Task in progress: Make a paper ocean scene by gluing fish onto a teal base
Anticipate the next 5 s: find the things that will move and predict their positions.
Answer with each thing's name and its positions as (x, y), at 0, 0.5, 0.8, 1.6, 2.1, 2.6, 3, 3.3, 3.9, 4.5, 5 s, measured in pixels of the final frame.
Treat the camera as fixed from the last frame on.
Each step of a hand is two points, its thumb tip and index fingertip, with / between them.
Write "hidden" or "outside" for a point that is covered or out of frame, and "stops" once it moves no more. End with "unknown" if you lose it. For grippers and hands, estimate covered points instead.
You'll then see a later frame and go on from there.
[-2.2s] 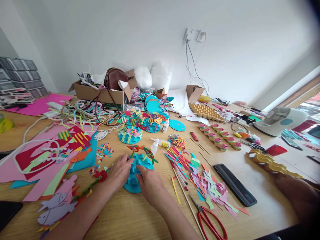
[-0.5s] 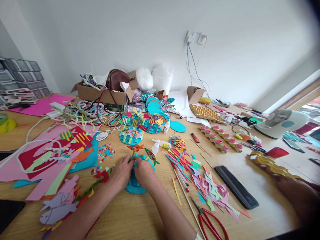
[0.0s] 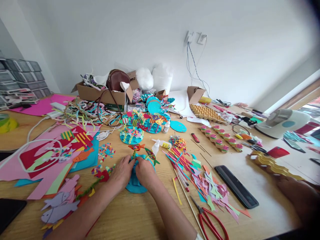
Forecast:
yellow spotted paper fish on a purple coil: hidden hidden hidden hidden hidden hidden (98, 200) (98, 200) (98, 200) (131, 178) (158, 181)
left hand: (131, 165)/(136, 162) (132, 165)/(136, 163) (131, 163)/(134, 160) (131, 162)/(133, 158) (130, 162)/(132, 158) (126, 165)/(132, 165) (114, 146)/(113, 149) (108, 157)/(107, 155) (92, 172)/(96, 174) (92, 186)/(94, 186) (92, 177)/(93, 179)
right hand: (139, 165)/(135, 162) (135, 161)/(130, 160) (130, 160)/(129, 156) (131, 159)/(129, 156) (131, 160)/(129, 156) (134, 171)/(133, 162) (136, 194)/(129, 192) (136, 196)/(129, 194) (109, 186)/(107, 188) (131, 184)/(134, 184) (149, 180)/(151, 182)

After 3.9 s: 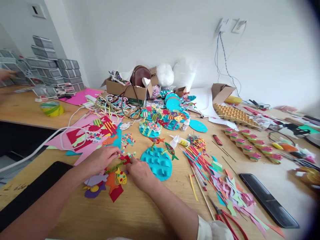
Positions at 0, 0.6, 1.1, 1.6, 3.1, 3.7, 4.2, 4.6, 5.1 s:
yellow spotted paper fish on a purple coil: (121, 177) (151, 165) (177, 172) (174, 170) (170, 167) (162, 170) (188, 161) (189, 157) (181, 153)
red spotted paper fish on a green coil: (125, 159) (125, 159) (126, 154) (145, 156) (147, 162) (147, 165) (140, 153) (132, 140) (140, 137)
left hand: (118, 154)/(121, 156) (117, 166)/(118, 167) (119, 158)/(119, 160) (148, 166)/(148, 166) (153, 169)/(151, 168) (152, 171)/(150, 168) (144, 165)/(140, 162) (133, 148)/(129, 147) (138, 143)/(138, 143)
right hand: (131, 169)/(128, 170) (151, 169)/(153, 170) (168, 170)/(169, 172) (166, 170)/(166, 172) (164, 174)/(166, 174) (161, 177)/(161, 179) (181, 171)/(180, 171) (185, 168)/(184, 165) (183, 159)/(181, 159)

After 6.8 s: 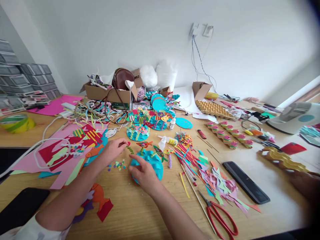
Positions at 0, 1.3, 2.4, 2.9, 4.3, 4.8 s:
red spotted paper fish on a green coil: (128, 144) (123, 152) (132, 145) stops
left hand: (126, 145)/(128, 147) (124, 159)/(124, 161) (123, 143)/(123, 145) (98, 161)/(102, 159) (99, 201)/(111, 193) (99, 183)/(107, 183)
right hand: (129, 168)/(128, 156) (124, 165)/(127, 163) (135, 190)/(131, 188) (141, 214)/(134, 214) (143, 212)/(139, 217) (144, 213)/(140, 216)

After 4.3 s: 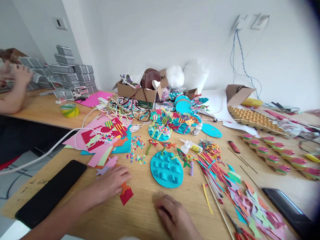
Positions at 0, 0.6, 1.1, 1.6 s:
left hand: (121, 186)/(131, 182) (123, 171)/(129, 172) (106, 144)/(113, 140) (113, 153)/(119, 147)

